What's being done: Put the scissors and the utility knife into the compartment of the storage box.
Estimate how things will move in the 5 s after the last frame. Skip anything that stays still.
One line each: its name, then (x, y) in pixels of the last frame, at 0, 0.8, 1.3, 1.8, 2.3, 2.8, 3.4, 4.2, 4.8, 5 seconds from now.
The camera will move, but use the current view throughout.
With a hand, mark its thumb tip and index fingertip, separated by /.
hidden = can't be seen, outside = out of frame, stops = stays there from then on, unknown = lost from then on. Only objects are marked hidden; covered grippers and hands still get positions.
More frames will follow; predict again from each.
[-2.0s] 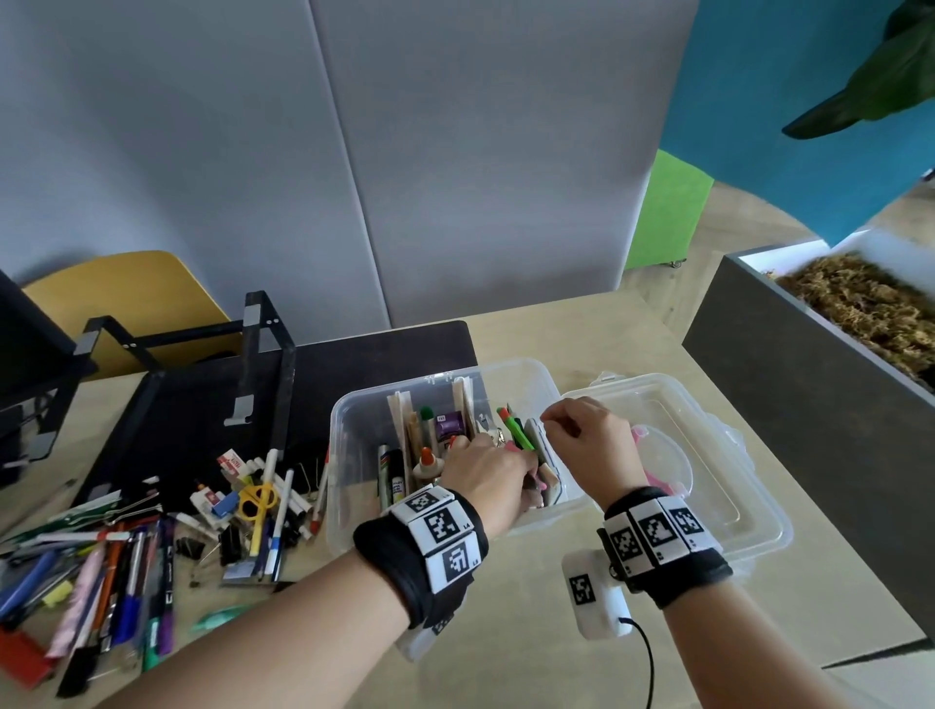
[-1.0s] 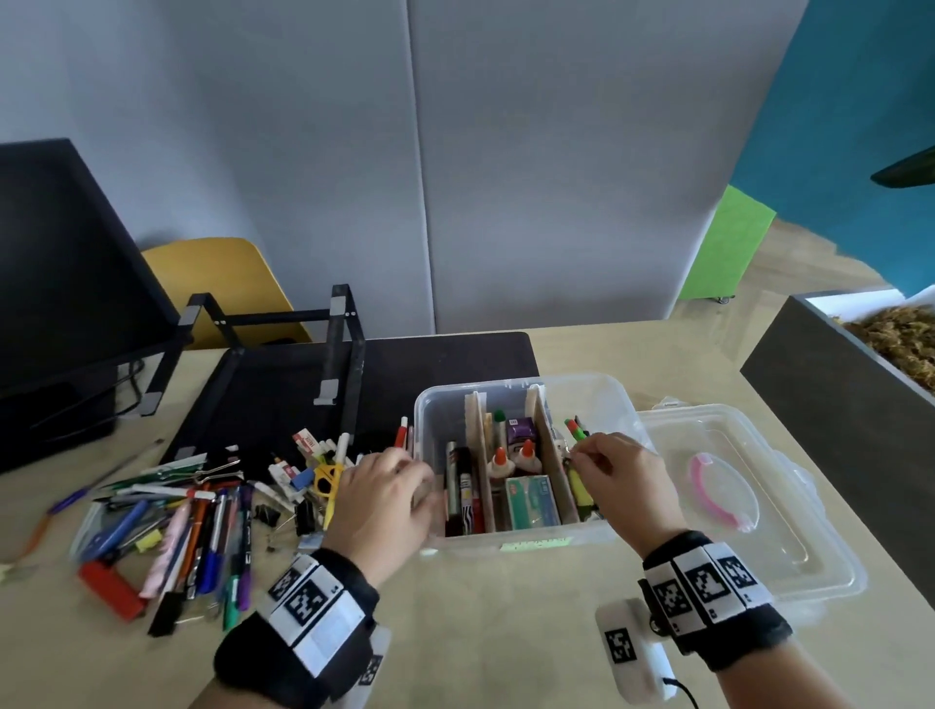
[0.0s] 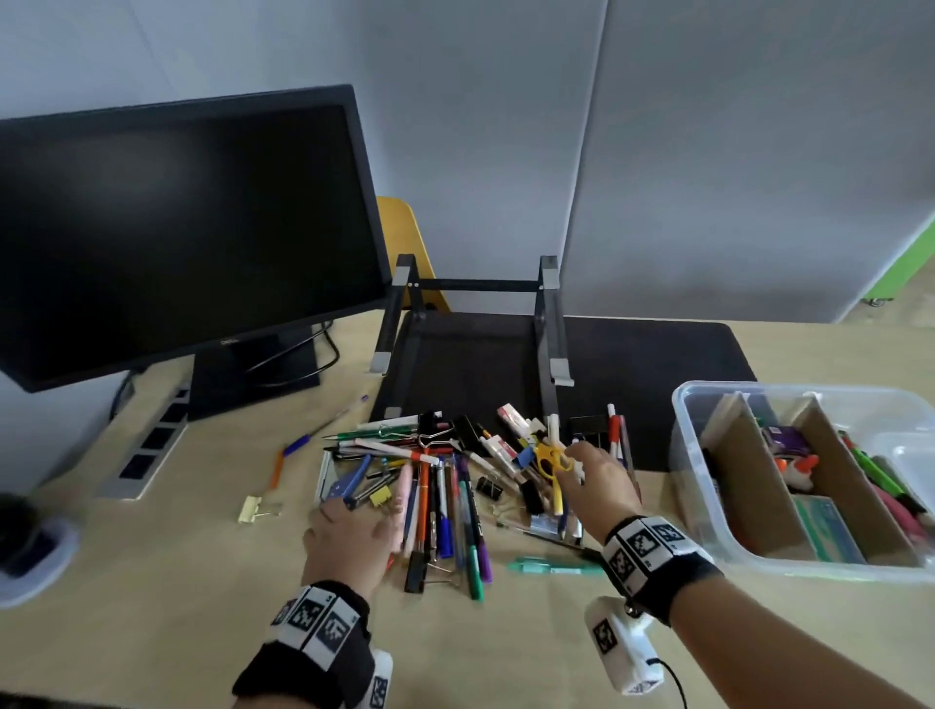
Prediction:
small yellow scissors: (551, 462) (560, 459) (601, 432) (791, 420) (856, 439) (807, 446) (784, 456) stops
red utility knife: hidden (356, 586) (438, 455) (629, 415) (718, 427) (721, 436) (765, 428) (898, 451) (889, 431) (873, 443)
left hand: (384, 513)/(342, 514) (359, 555)/(340, 529) (451, 458)/(443, 465) (645, 408)/(632, 421) (718, 427)/(737, 428) (718, 442)/(726, 435) (785, 417)/(765, 414) outside/(923, 415) (931, 410)/(886, 392) (907, 417)/(863, 396)
right hand: (563, 467)/(565, 451) (571, 462)/(569, 455) (611, 432)/(600, 421) (802, 407)/(785, 390) (870, 422)/(832, 407) (810, 420)/(775, 425) (830, 422)/(790, 407) outside/(929, 463) outside/(928, 453) outside/(929, 454)

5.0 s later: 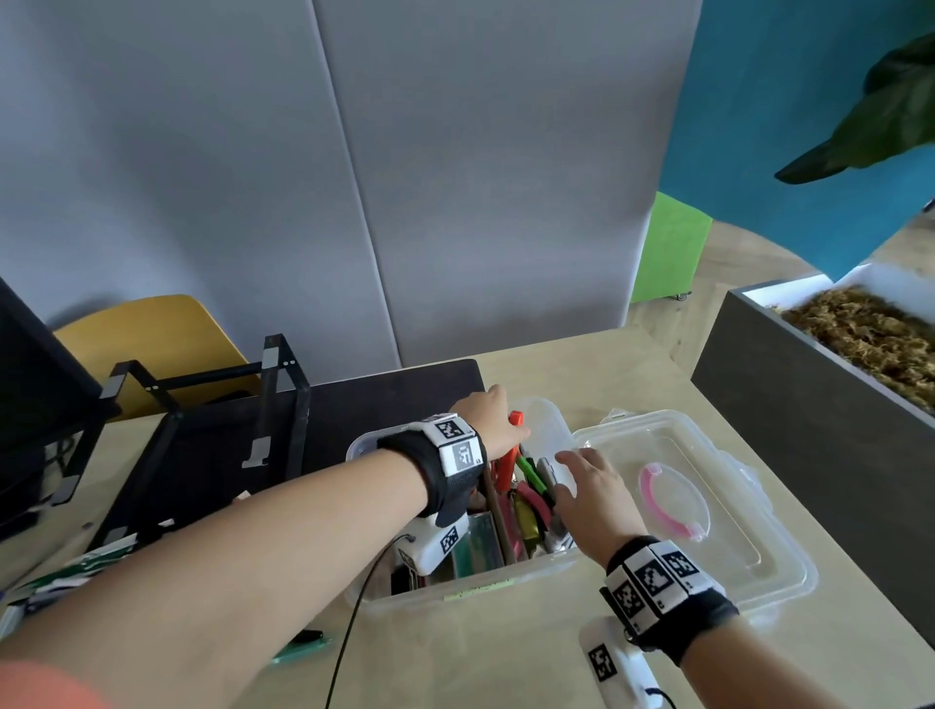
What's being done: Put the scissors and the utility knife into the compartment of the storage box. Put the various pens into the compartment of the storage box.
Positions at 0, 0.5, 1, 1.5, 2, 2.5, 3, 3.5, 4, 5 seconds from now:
red utility knife: (508, 453) (510, 477) (506, 490) (499, 461) stops
translucent teal pen: (299, 649) (299, 649) (299, 649) (299, 649) (299, 649) (299, 649) (299, 649) (270, 629) (294, 543) (398, 494)
bunch of purple and green markers: (151, 651) (151, 651) (151, 651) (151, 651) (151, 651) (151, 651) (151, 651) (138, 683) (175, 671) (183, 573)
left hand: (525, 424)/(500, 413) (519, 436)/(495, 444) (504, 470)/(496, 477) (469, 455)/(464, 460) (297, 495)/(301, 506) (147, 625)/(141, 640) (109, 656)/(103, 611) (164, 625)/(145, 651) (202, 621)/(173, 642) (218, 535)/(212, 564)
right hand: (563, 481)/(555, 450) (564, 483)/(554, 453) (564, 485)/(554, 456) (551, 473)/(553, 450) (393, 491)/(390, 487) (238, 592)/(238, 576) (270, 647)/(258, 608) (262, 665)/(257, 631) (269, 569)/(272, 574) (389, 517)/(392, 481)

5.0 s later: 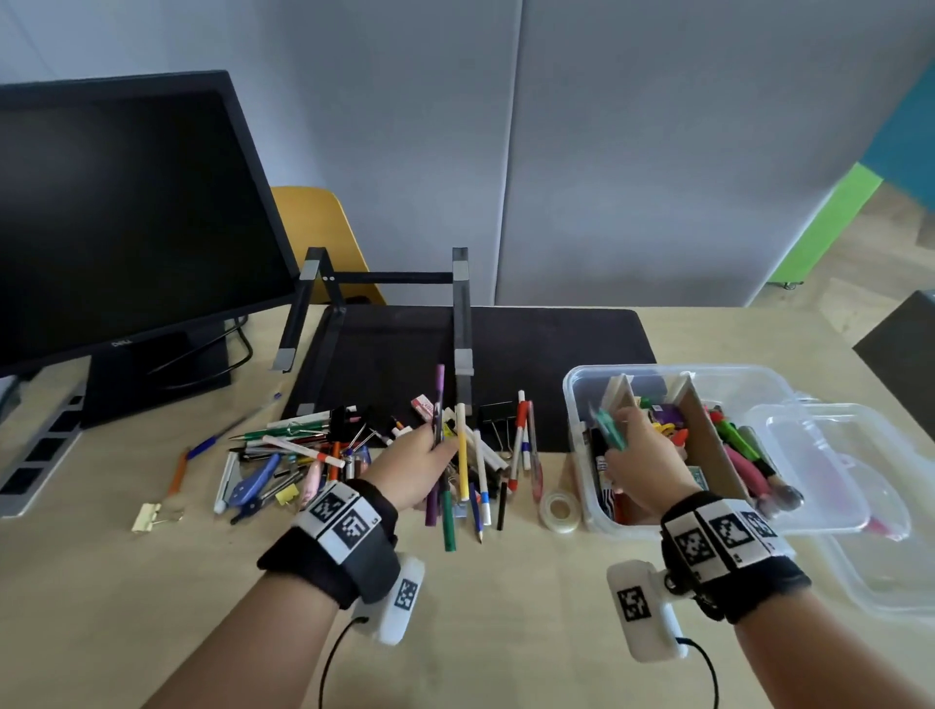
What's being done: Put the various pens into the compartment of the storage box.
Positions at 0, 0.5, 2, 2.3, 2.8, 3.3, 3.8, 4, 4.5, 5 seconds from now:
translucent teal pen: (609, 431) (592, 472) (609, 467) hidden hidden hidden hidden hidden hidden hidden
bunch of purple and green markers: (440, 460) (536, 378) (603, 490) stops
bunch of yellow and white pens: (470, 462) (470, 462) (470, 462) (470, 462) (470, 462) (461, 442) (476, 427) (484, 420) (481, 412) (483, 411)
bunch of blue and black markers: (351, 513) (351, 513) (351, 513) (351, 513) (351, 513) (351, 513) (351, 513) (351, 513) (360, 498) (375, 497)
left hand: (458, 433)/(452, 458) (553, 355)/(547, 371) (595, 436)/(584, 441) (504, 443)/(509, 445) (352, 478)/(352, 480) (359, 491)/(349, 500) (345, 486)/(342, 486) (354, 489)/(347, 495) (368, 478)/(357, 494) (376, 470)/(363, 498)
right hand: (618, 452)/(611, 418) (610, 458)/(594, 457) (660, 456)/(650, 457) (605, 437)/(599, 445) (490, 461)/(492, 466) (456, 468)/(471, 460) (469, 449)/(486, 445) (476, 446)/(493, 436) (482, 440)/(488, 426) (486, 467)/(501, 466)

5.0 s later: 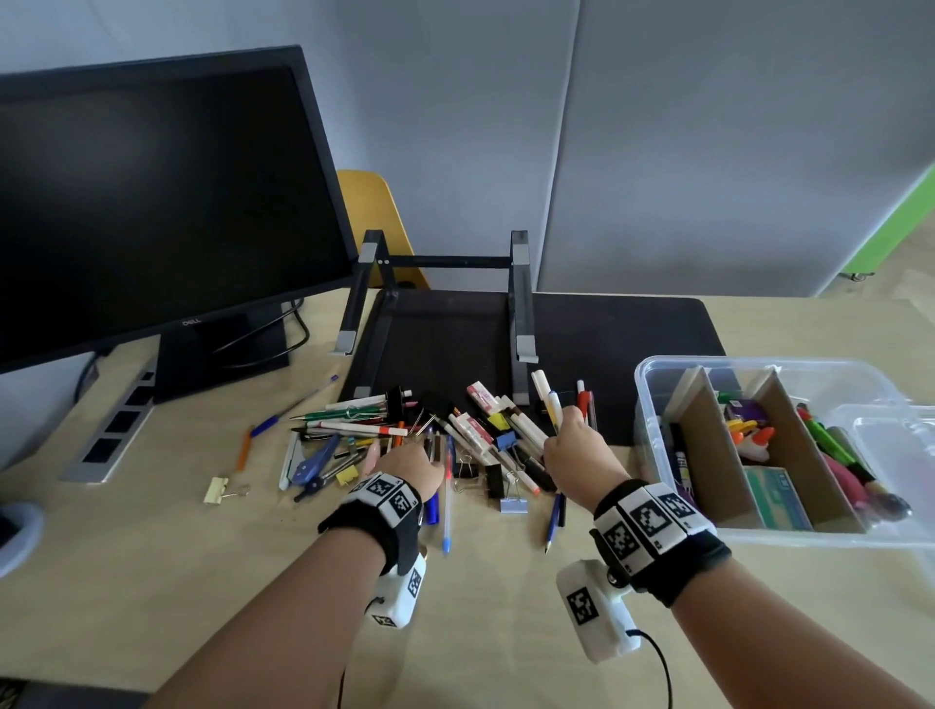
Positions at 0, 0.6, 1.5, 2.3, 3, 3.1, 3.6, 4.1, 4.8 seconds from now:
bunch of yellow and white pens: (548, 401) (653, 381) (685, 437) hidden hidden hidden (676, 462) (676, 462) hidden
bunch of blue and black markers: (434, 482) (474, 429) (612, 378) (707, 397) (697, 475) (684, 463) stops
bunch of white markers with black bands: hidden (534, 434) (534, 434) (534, 434) (534, 434) (534, 434) (534, 434) (534, 434) (518, 424)
left hand: (434, 456)/(421, 483) (479, 423)/(466, 448) (615, 389)/(612, 364) (713, 430)/(729, 392) (692, 469)/(698, 428) (707, 480)/(691, 461) (627, 448)/(624, 441) (463, 461)/(468, 462) (462, 438)/(482, 424)
right hand: (552, 458)/(567, 458) (680, 373)/(655, 387) (680, 481)/(677, 482) (767, 454)/(746, 444) (751, 452)/(736, 446) (748, 452)/(736, 446) (707, 448)/(701, 444) (568, 461)/(557, 448) (544, 451)/(538, 436)

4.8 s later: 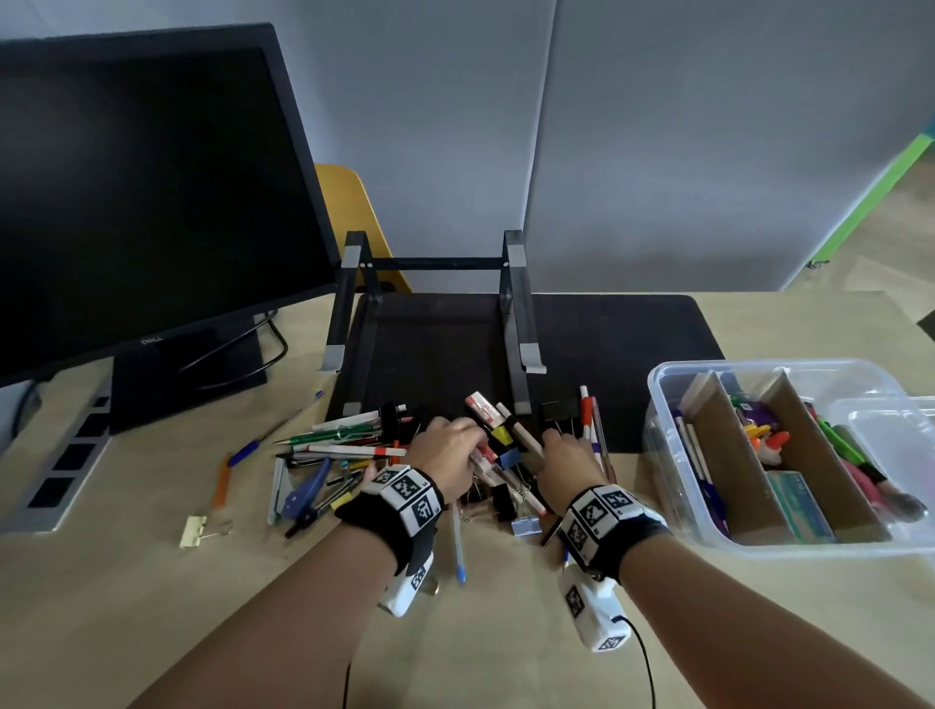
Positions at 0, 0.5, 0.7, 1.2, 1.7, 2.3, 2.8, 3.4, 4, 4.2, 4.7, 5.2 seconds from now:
bunch of white markers with black bands: (523, 436) (533, 422) (543, 422) (551, 428) (580, 409) (701, 433) (693, 450) stops
white eraser in red-printed sleeve: (481, 462) (468, 458) (454, 457) (469, 437) (487, 414) (586, 410) (638, 426) (798, 481) (819, 502) stops
left hand: (466, 455)/(486, 439) (460, 456)/(467, 439) (445, 458)/(447, 437) (442, 455)/(443, 441) (493, 426)/(488, 416) (587, 409)/(601, 386) (644, 418)/(652, 382) (799, 452)/(795, 429) (813, 476)/(812, 460) (780, 484)/(770, 468) (801, 484)/(787, 473) (612, 463)/(609, 467)
right hand: (552, 463)/(543, 447) (560, 462)/(551, 455) (573, 472)/(560, 460) (562, 464)/(562, 470) (589, 457)/(585, 425) (723, 473)/(706, 431) (710, 488)/(699, 496) (863, 450)/(838, 442) (863, 455)/(832, 443) (864, 456)/(833, 439) (852, 465)/(828, 443) (730, 465)/(714, 448)

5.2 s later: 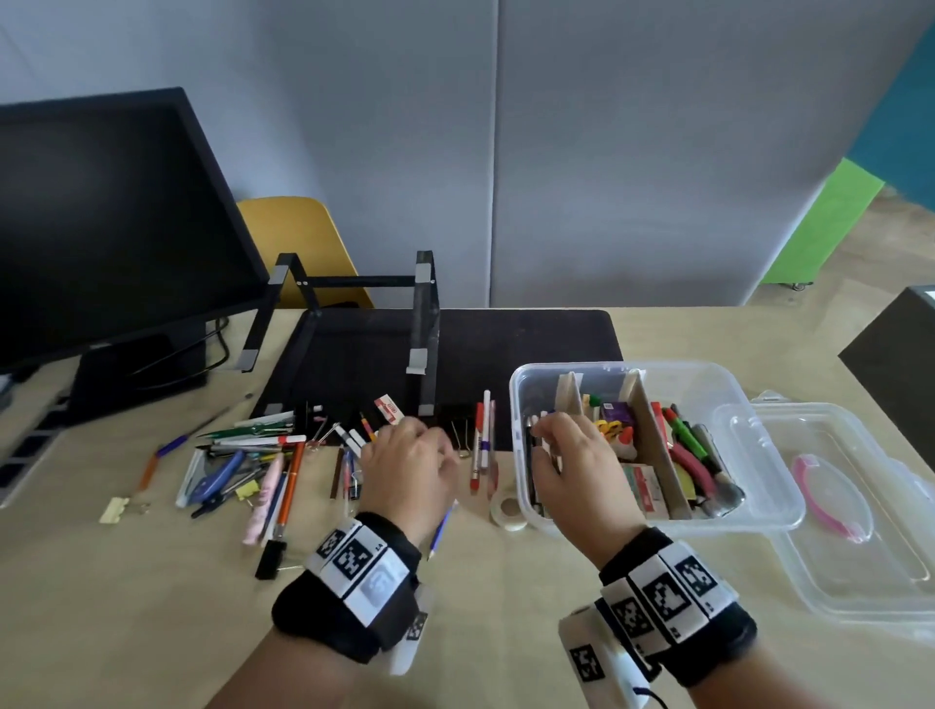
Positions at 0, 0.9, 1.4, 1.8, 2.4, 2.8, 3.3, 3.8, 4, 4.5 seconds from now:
bunch of black and grey pens: (429, 456) (429, 456) (426, 448) (427, 445) (433, 436) (434, 435) (500, 384) (541, 421) (541, 436) (556, 467)
bunch of white pens: (349, 440) (349, 440) (371, 462) (375, 466) (384, 452) (381, 416) (408, 376) (439, 369) (452, 361) (540, 399)
left hand: (449, 447)/(452, 452) (365, 445)/(374, 434) (356, 455)/(374, 442) (363, 454)/(379, 448) (368, 447)/(382, 442) (374, 417)/(387, 415) (408, 403)/(419, 391) (449, 395)/(450, 315) (462, 387)/(479, 336) (547, 421)/(562, 377)
right hand: (540, 447)/(532, 434) (433, 480)/(440, 457) (432, 473)/(438, 453) (427, 474)/(439, 460) (447, 470)/(451, 458) (448, 463)/(449, 454) (509, 425)/(511, 397) (555, 460)/(563, 441) (553, 467)/(563, 448) (605, 435)/(598, 433)

